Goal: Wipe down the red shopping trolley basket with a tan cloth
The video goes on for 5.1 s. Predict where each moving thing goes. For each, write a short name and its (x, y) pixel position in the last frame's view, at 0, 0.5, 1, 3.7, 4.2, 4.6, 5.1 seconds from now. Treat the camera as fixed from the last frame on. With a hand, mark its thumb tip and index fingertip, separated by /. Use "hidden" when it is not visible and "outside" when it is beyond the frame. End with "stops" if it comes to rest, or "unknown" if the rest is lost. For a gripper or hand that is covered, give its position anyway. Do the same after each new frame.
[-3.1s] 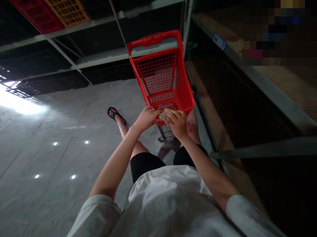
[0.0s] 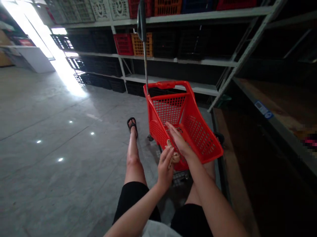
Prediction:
red shopping trolley: (179, 125) (178, 124) hidden (188, 126) (188, 125) (193, 127) (194, 130)
tan cloth: (173, 153) (148, 101) (165, 131) (158, 118) (181, 155) (183, 152) (178, 124)
left hand: (170, 158)/(171, 145) (145, 105)/(146, 95) (168, 136)/(172, 129) (158, 121)/(158, 114) (178, 156)/(179, 151) (181, 156)/(184, 151) (174, 128)/(177, 123)

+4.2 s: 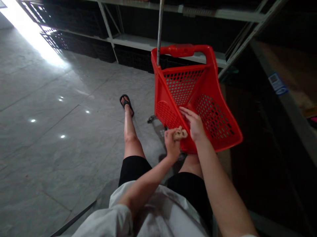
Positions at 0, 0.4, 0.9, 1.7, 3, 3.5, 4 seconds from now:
red shopping trolley: (191, 104) (198, 106) (198, 110) (188, 109) (185, 105) (179, 109) (166, 109)
tan cloth: (179, 134) (182, 132) (179, 102) (160, 86) (213, 137) (212, 135) hidden
left hand: (176, 136)/(177, 131) (180, 136)/(183, 132) (175, 107)/(179, 102) (161, 94)/(163, 92) (196, 151)/(189, 149) (178, 147)/(175, 145) (191, 142)/(185, 142)
right hand: (183, 114)/(177, 107) (197, 129)/(191, 120) (194, 126)/(187, 120) (210, 127)/(199, 125) (206, 142)/(209, 142) (207, 139)/(212, 137) unknown

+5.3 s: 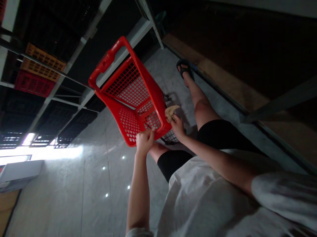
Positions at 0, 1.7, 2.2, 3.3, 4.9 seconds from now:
red shopping trolley: (134, 100) (149, 86) (148, 88) (142, 95) (142, 108)
tan cloth: (171, 112) hidden (169, 110) (170, 82) (165, 48)
left hand: (153, 128)/(154, 137) (147, 106)/(148, 105) (146, 110)/(147, 109) (150, 109)/(152, 107) (159, 117)/(157, 108)

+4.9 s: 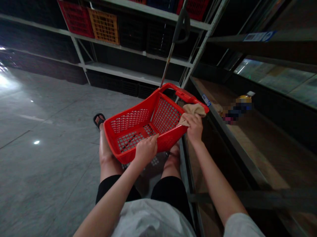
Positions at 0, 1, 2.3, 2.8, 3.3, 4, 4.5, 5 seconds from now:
red shopping trolley: (150, 124) hidden (164, 133) (172, 135) (173, 135) (172, 135) (169, 135) (170, 136)
tan cloth: (192, 113) (173, 119) (163, 109) (170, 108) (166, 124) (174, 118) (178, 122) (190, 115)
right hand: (191, 123)/(181, 115) (172, 119)/(172, 122) (158, 113)/(156, 114) (164, 114)/(160, 112) (164, 126)/(162, 126) (168, 118)/(172, 117) (175, 126)/(172, 125) (184, 117)/(185, 117)

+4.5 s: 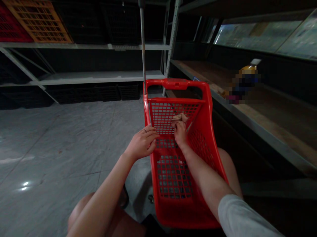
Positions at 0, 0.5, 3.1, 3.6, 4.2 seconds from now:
red shopping trolley: (181, 148) (180, 146) (188, 147) (184, 144) (184, 145)
tan cloth: (179, 119) (191, 108) hidden (167, 125) (160, 135)
left hand: (154, 140)/(161, 138) (168, 129)/(169, 132) (166, 140)/(165, 144) (162, 136)/(161, 141) (161, 139)/(161, 143)
right hand: (177, 126)/(173, 125) (184, 113)/(186, 111) unknown

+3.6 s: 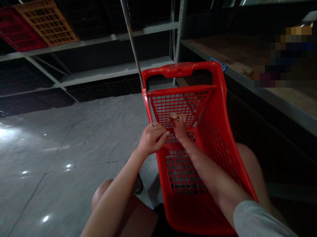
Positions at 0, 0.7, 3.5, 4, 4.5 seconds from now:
red shopping trolley: (193, 142) (193, 142) (188, 132) (189, 131) (192, 133)
tan cloth: (176, 118) (168, 130) hidden (178, 189) (185, 195)
left hand: (168, 133)/(168, 137) (167, 136)/(167, 140) (165, 164)/(164, 167) (170, 167)/(168, 169) (170, 167)/(169, 169)
right hand: (173, 121)/(168, 119) (163, 129)/(161, 131) unknown

